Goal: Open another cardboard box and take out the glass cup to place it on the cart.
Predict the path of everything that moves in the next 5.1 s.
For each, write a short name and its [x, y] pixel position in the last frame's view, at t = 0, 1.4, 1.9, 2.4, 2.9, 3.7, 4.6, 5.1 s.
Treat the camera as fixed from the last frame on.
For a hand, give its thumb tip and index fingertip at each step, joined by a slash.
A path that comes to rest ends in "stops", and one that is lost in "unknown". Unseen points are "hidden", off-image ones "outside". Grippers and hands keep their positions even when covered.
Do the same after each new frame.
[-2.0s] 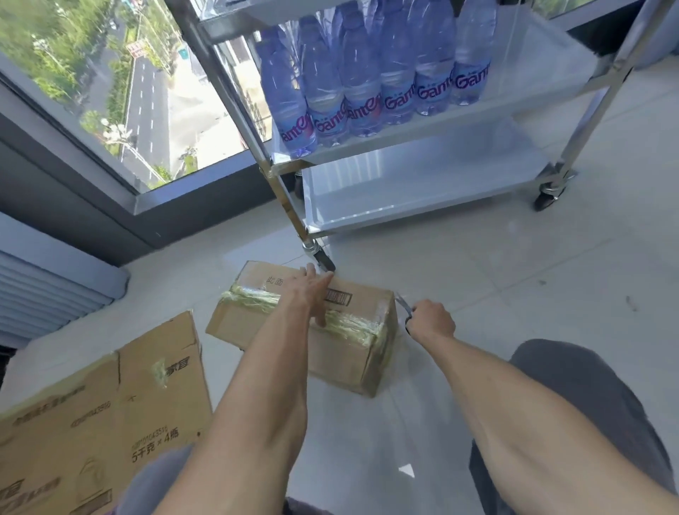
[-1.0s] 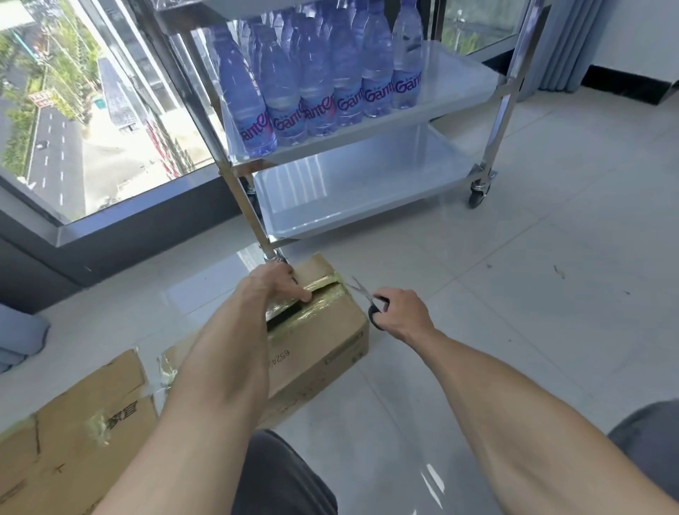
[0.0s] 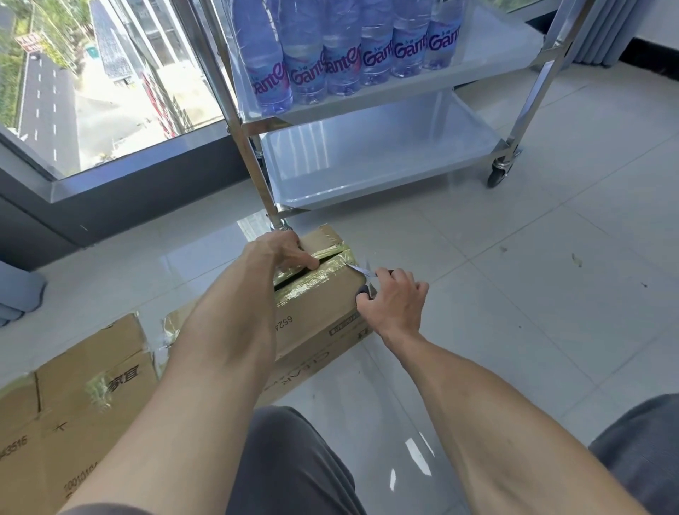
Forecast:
taped cardboard box: [284, 316] [287, 318] [274, 314] [274, 310] [286, 300] stops
black-handled scissors: [367, 279] [361, 264] [378, 249] [334, 232] [226, 238] [162, 298] [152, 495] [242, 472]
left hand: [318, 267]/[297, 267] [313, 262]/[294, 262] [291, 227]/[284, 234] [280, 235]/[283, 235] [210, 227]/[211, 245] [168, 319]/[167, 300] outside [190, 504]/[183, 505]
right hand: [369, 291]/[376, 284] [363, 263]/[372, 265] [380, 258]/[387, 253] [341, 231]/[339, 239] [234, 237]/[234, 243] [185, 284]/[180, 295] [169, 472]/[161, 484] [255, 470]/[266, 466]

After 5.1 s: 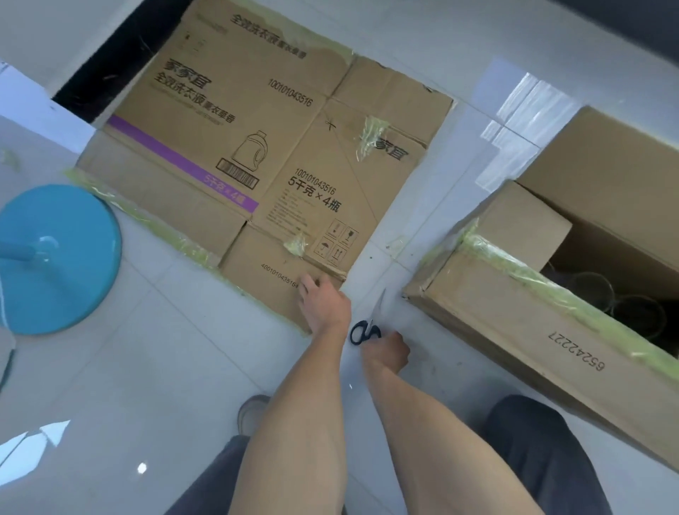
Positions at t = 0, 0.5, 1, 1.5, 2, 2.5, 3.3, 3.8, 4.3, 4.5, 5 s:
taped cardboard box: [568, 292] [568, 292] [566, 294] [607, 317] [574, 308] [587, 307] [600, 331] [607, 333] [647, 349] stops
black-handled scissors: [369, 324] [377, 337] [377, 337] [377, 337] [377, 337] [377, 337] [377, 337] [377, 337] hidden hidden hidden
left hand: [333, 295]/[328, 286] [430, 211]/[439, 206] [584, 314]/[569, 306] [570, 376]/[545, 383] [574, 346]/[556, 335] [598, 338]/[565, 306] [487, 267]/[463, 223] [467, 246]/[450, 227] [513, 279]/[504, 259] [499, 271]/[480, 242] [497, 268]/[480, 255]
right hand: [377, 338]/[382, 344] [428, 343]/[430, 345] outside/[672, 364] outside [644, 400]/[627, 380] [616, 385]/[625, 366] outside outside [616, 355]/[638, 320] [629, 333]/[652, 308] [635, 325]/[640, 327]

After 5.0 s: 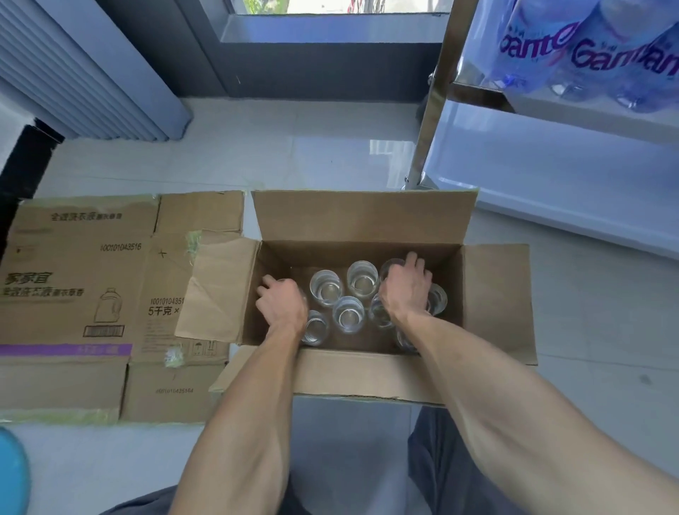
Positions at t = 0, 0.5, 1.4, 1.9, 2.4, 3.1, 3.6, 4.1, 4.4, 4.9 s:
clear glass cup: [293, 299] [296, 294] [376, 254] [567, 214] [539, 190] [510, 148] [502, 151] [492, 130] [493, 106] [490, 91]
clear glass cup: [395, 276] [395, 275] [469, 276] [624, 236] [594, 212] [570, 163] [561, 163] [540, 137] [540, 115] [532, 99]
left hand: [293, 295]/[282, 293] [291, 296]/[288, 291] [369, 247]/[363, 225] [561, 197]/[557, 178] [521, 190]/[530, 181] [510, 150]/[508, 142] [516, 159]/[490, 139] [501, 146]/[479, 114] [502, 111]/[477, 85] [495, 87]/[477, 63]
right hand: [388, 281]/[396, 279] [392, 281]/[389, 278] [476, 269]/[474, 255] [636, 244]/[625, 218] [594, 228]/[583, 208] [547, 172]/[569, 159] [533, 173]/[588, 156] [519, 145]/[569, 135] [522, 121]/[570, 112] [519, 107]/[566, 90]

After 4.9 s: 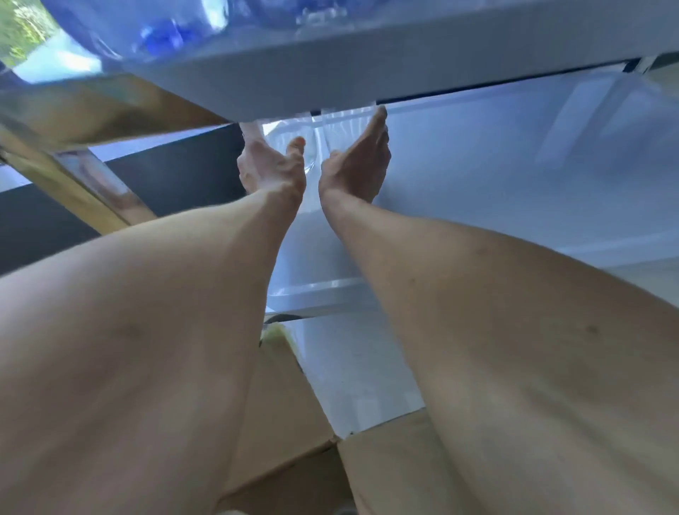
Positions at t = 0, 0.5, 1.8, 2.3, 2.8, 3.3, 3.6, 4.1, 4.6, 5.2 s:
clear glass cup: [290, 143] [298, 138] [306, 154] stops
clear glass cup: [349, 133] [349, 132] [348, 150] [352, 149] stops
left hand: [295, 136]/[254, 117] [302, 152]/[275, 135] [299, 159]/[294, 163] [251, 199]/[250, 211] outside outside outside outside outside outside
right hand: [342, 150]/[386, 109] [345, 153]/[385, 118] [356, 157]/[364, 150] [351, 206]/[360, 193] [150, 506]/[140, 450] outside outside outside outside outside

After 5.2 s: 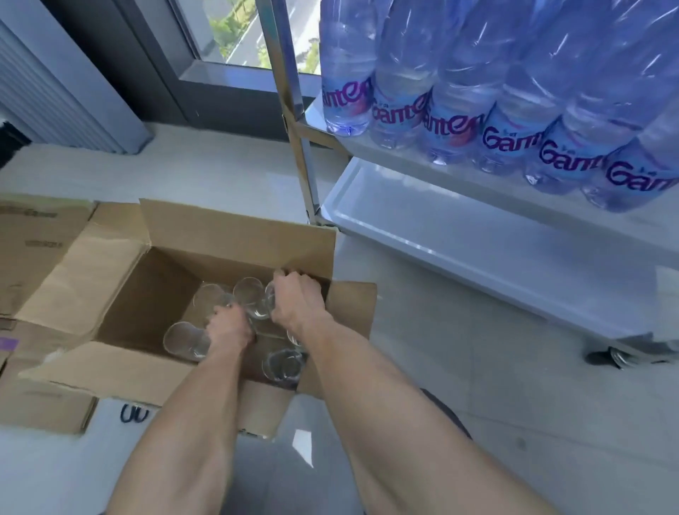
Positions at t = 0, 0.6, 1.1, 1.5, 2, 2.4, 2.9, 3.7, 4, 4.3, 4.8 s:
clear glass cup: [233, 322] [245, 306] [287, 192] [344, 203] [361, 194] [370, 181] [374, 177] [373, 163] [382, 163] stops
clear glass cup: [277, 298] [278, 295] [364, 240] [410, 244] [403, 201] [413, 192] [415, 182] [418, 176] stops
left hand: [243, 327]/[233, 314] [249, 297]/[218, 282] [295, 200]/[247, 153] [364, 211]/[332, 174] [377, 196]/[350, 160] [387, 185]/[363, 155] [387, 174]/[363, 147] [386, 177]/[365, 166] [393, 159]/[371, 156] [392, 150]/[373, 153] [391, 151]/[373, 147]
right hand: [273, 302]/[280, 280] [264, 296]/[274, 282] [339, 247]/[384, 216] [400, 252]/[434, 228] [389, 206]/[429, 184] [397, 195]/[440, 180] [398, 179]/[438, 174] [409, 192]/[441, 183] [409, 194]/[441, 182] [408, 192]/[441, 181] [408, 189]/[438, 177]

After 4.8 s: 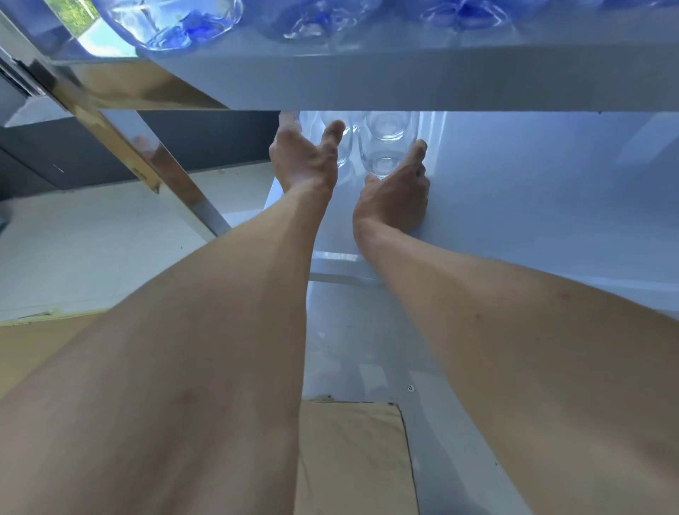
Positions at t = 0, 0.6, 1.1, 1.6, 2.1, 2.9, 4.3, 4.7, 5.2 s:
clear glass cup: [326, 140] [321, 149] [320, 153] [320, 153] [320, 153] [320, 153] [320, 153] hidden hidden
clear glass cup: outside outside outside outside outside outside [330, 236] [288, 183] [310, 184]
clear glass cup: [282, 492] [282, 492] [282, 492] [282, 492] [291, 498] [255, 505] [459, 244] [427, 186] [435, 182]
left hand: [336, 120]/[305, 124] [320, 145]/[292, 130] [231, 203]/[240, 201] outside/[99, 496] outside outside [384, 270]/[276, 192] [325, 193]/[259, 143] [339, 184]/[282, 131]
right hand: [383, 176]/[425, 141] [377, 174]/[420, 145] [373, 221]/[386, 218] outside/[190, 476] outside/[252, 483] outside [435, 289]/[514, 222] [411, 200]/[467, 153] [415, 207]/[493, 150]

